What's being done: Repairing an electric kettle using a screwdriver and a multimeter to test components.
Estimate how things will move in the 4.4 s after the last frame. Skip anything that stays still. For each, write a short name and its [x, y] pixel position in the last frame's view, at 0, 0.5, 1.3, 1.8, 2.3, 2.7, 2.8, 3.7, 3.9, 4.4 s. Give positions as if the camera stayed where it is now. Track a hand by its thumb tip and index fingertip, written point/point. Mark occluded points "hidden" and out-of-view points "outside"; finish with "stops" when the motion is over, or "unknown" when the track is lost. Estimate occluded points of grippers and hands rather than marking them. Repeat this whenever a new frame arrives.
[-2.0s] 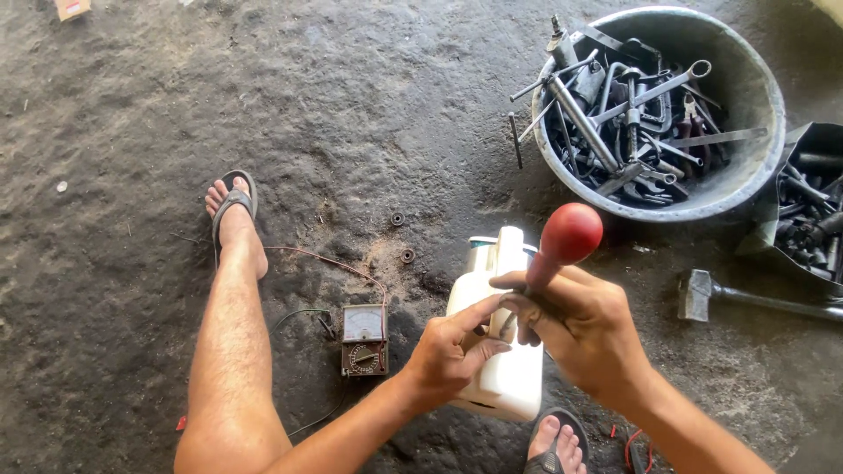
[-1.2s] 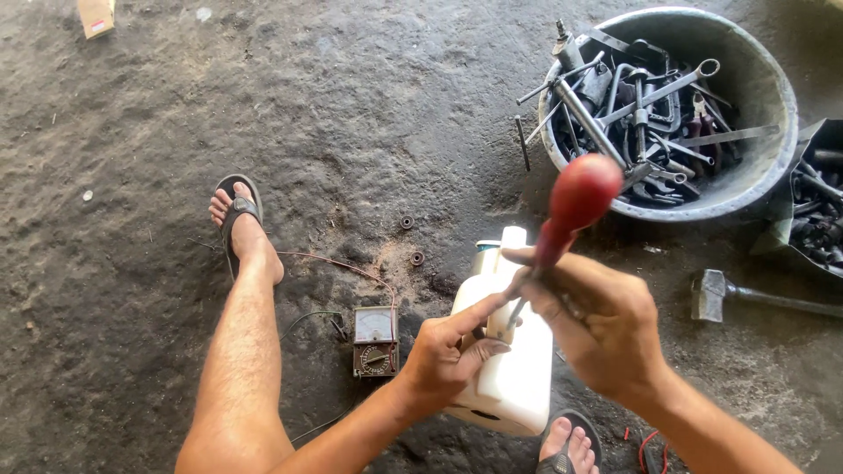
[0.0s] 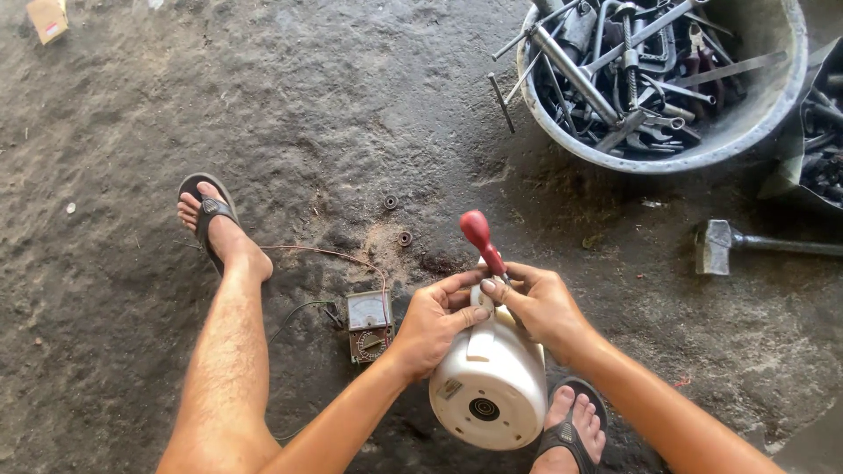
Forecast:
white electric kettle: [489, 369] [492, 377] [491, 328] [492, 321] [489, 327] [488, 329] [488, 329] [482, 307] [493, 289] [491, 307]
red-handled screwdriver: [498, 267] [504, 275] [514, 241] [506, 237] [503, 239] [503, 239] [503, 239] [525, 243] [583, 255] [500, 259]
left hand: [488, 310]/[492, 273] [490, 309]/[495, 279] [486, 268]/[492, 242] [487, 258]/[490, 235] [485, 261]/[491, 234] [481, 260]/[488, 237] [482, 259]/[489, 238] [480, 274]/[467, 262] [464, 287]/[445, 273] [431, 326]/[415, 309]
right hand: [488, 284]/[481, 269] [490, 278]/[483, 277] [500, 253]/[495, 244] [494, 258]/[491, 242] [497, 256]/[493, 240] [494, 260]/[491, 247] [495, 261]/[492, 248] [522, 259]/[515, 252] [562, 259]/[560, 269] [477, 274]/[469, 277]

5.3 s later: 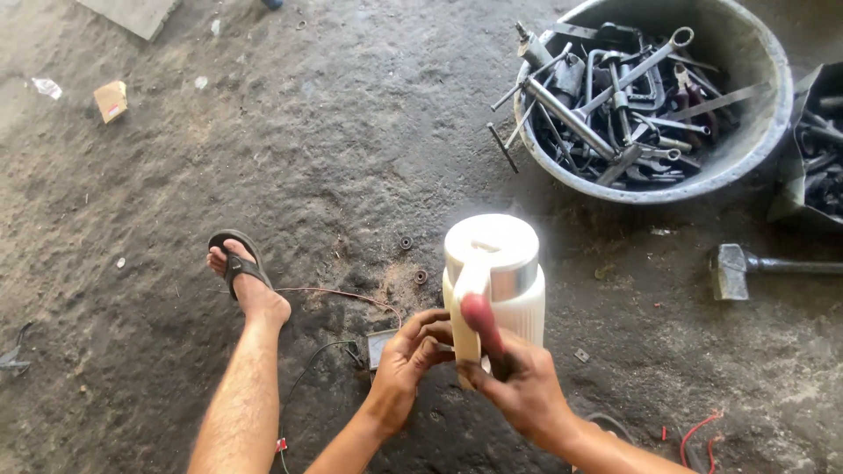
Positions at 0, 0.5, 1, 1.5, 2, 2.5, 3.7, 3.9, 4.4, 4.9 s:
white electric kettle: [494, 296] [471, 294] [467, 288] [463, 337] [440, 321] stops
red-handled screwdriver: [497, 355] [491, 413] [487, 370] [492, 279] [517, 341] [510, 362] [466, 359] [452, 343] [442, 366] [430, 313]
left hand: [437, 344]/[452, 317] [468, 396]/[472, 362] [465, 371]/[460, 337] [478, 347]/[484, 340] [470, 322]/[476, 320] [469, 319]/[476, 321] [458, 316]/[469, 315] [457, 314]/[467, 315] [455, 313]/[467, 313] [451, 312]/[458, 319]
right hand: [464, 367]/[465, 337] [484, 397]/[476, 369] [482, 375]/[479, 349] [491, 314]/[490, 303] [489, 350]/[484, 351] [492, 365]/[478, 362] [457, 369]/[454, 355] [458, 366]/[446, 342] [448, 371]/[450, 345] [446, 359]/[442, 334]

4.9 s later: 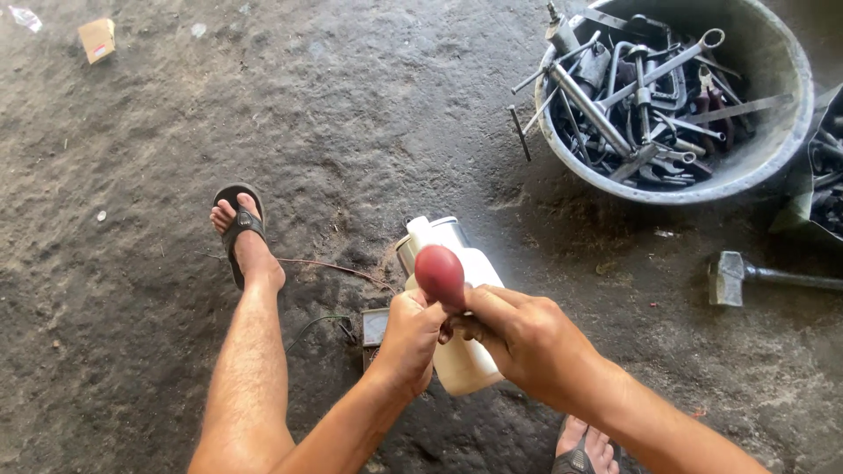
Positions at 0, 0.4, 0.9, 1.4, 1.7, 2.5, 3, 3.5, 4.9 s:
red-handled screwdriver: [447, 290] [460, 311] [462, 329] [455, 326] [473, 335] [479, 326] [480, 345] [488, 329] [482, 319]
left hand: [461, 293]/[466, 301] [463, 291]/[467, 293] [466, 296]/[473, 295] [471, 294]/[478, 298] [468, 295]/[475, 298] [465, 288]/[472, 293] [475, 292]/[479, 292] [468, 287]/[475, 290] [477, 291]/[482, 290]
right hand: [461, 336]/[459, 311] [462, 339]/[458, 320] [459, 340]/[451, 298] [461, 343]/[458, 306] [465, 343]/[475, 318] [475, 343]/[469, 312] [477, 350]/[484, 319] [478, 350]/[483, 317] [483, 340]/[490, 311]

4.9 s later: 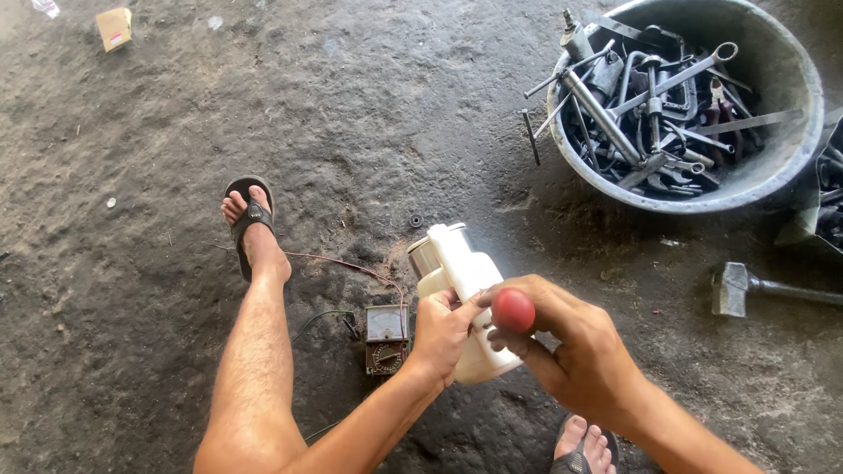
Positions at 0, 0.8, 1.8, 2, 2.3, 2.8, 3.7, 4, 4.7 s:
white electric kettle: [464, 303] [463, 301] [505, 273] [504, 270] [519, 278] [526, 286] [529, 303] [530, 300] [563, 291]
red-handled screwdriver: [506, 313] [525, 321] [666, 300] stops
left hand: [488, 292]/[492, 292] [488, 289]/[492, 292] [516, 374]/[512, 348] [493, 354]/[502, 324] [476, 316]/[474, 294] [517, 321]/[509, 268] [537, 314]/[528, 292] [542, 311]/[526, 294] [398, 331]/[392, 310]
right hand: [498, 338]/[507, 309] [496, 334]/[520, 314] [502, 344]/[506, 311] [500, 351]/[511, 318] [533, 356]/[542, 326] [540, 359]/[552, 335] [552, 372]/[561, 342] [549, 360]/[565, 345] [562, 345]/[592, 337]

